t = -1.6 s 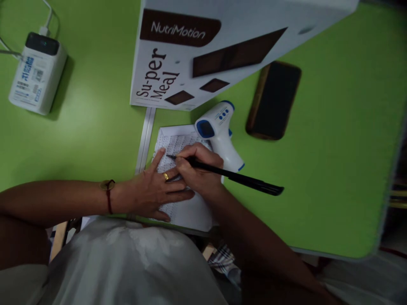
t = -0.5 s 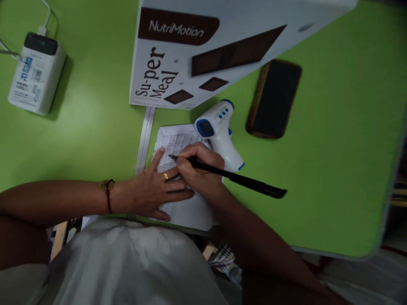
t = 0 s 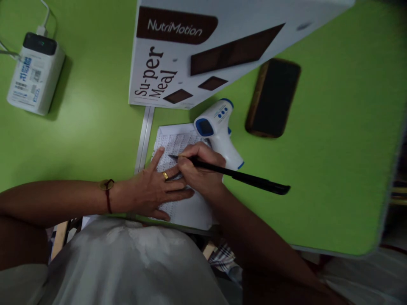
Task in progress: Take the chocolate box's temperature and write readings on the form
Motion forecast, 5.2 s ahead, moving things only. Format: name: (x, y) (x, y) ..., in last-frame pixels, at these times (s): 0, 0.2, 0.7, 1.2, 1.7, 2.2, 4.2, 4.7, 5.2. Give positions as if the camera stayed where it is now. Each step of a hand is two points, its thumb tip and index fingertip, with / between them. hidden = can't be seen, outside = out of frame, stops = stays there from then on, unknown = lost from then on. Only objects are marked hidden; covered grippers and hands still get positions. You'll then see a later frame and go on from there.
white Super Meal chocolate box: (214, 35) (214, 35) (214, 35) (214, 35) (214, 35) (214, 35) (181, 73) (184, 75) (187, 76)
black pen: (229, 172) (230, 173) (226, 173) (225, 173) (228, 174) (228, 175) (177, 182) stops
white and blue infrared thermometer: (218, 128) (218, 128) (218, 128) (218, 128) (218, 128) (218, 128) (350, 141) (230, 140) (223, 141)
left hand: (170, 217)/(192, 194) (169, 218)/(192, 194) (170, 218)/(192, 196) (170, 218)/(193, 195) (170, 217)/(192, 195) (169, 218)/(194, 197) (153, 103)/(127, 43) (158, 108)/(134, 37) (159, 110)/(135, 36)
right hand: (181, 159)/(183, 164) (181, 159)/(184, 164) (178, 160)/(179, 165) (178, 161)/(178, 167) (179, 161)/(180, 167) (178, 163)/(181, 170) (245, 167)/(245, 133) (208, 156)/(195, 140) (202, 158)/(189, 147)

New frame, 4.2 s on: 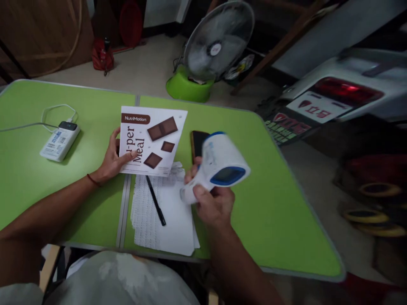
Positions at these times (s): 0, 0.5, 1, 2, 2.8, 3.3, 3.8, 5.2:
white Super Meal chocolate box: (151, 140) (152, 141) (154, 141) (154, 142) (155, 142) (156, 141) (148, 123) (156, 127)
black pen: (156, 201) (156, 201) (156, 201) (156, 201) (156, 201) (156, 201) (156, 201) (163, 195)
white and blue infrared thermometer: (215, 167) (178, 171) (174, 172) (174, 173) (174, 174) (173, 175) (171, 172) (174, 168)
left hand: (136, 153)/(123, 128) (139, 156)/(126, 126) (139, 157)/(126, 126) (139, 158)/(125, 124) (137, 158)/(126, 127) (136, 155)/(131, 136) (131, 149)/(118, 117) (152, 244)/(157, 220)
right hand: (188, 185)/(186, 168) (169, 180)/(164, 174) (166, 181)/(161, 178) (165, 183)/(161, 181) (166, 182)/(161, 178) (165, 183)/(162, 180) (164, 176)/(168, 171) (160, 186)/(152, 177)

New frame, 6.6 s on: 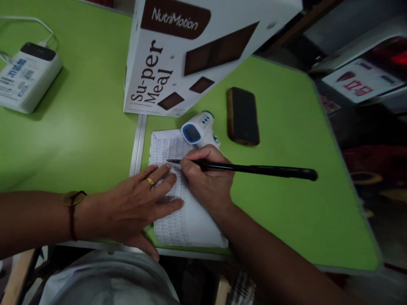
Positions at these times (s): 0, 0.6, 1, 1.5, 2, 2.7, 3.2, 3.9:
black pen: (242, 169) (233, 171) (236, 171) (236, 171) (238, 173) (244, 171) (237, 172) (239, 173)

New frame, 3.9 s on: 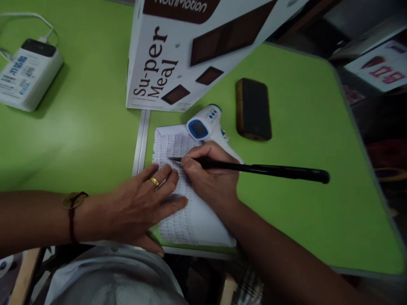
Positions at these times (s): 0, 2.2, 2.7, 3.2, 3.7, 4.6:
black pen: (248, 168) (264, 199) (254, 200) (258, 189) (262, 186) (266, 175)
left hand: (159, 255)/(185, 197) (145, 284)/(164, 293) unknown
right hand: (184, 158)/(187, 165) (211, 153)/(204, 152) (200, 153)/(191, 154) (203, 159)/(182, 153) (188, 158)/(184, 156) (184, 163)/(187, 161)

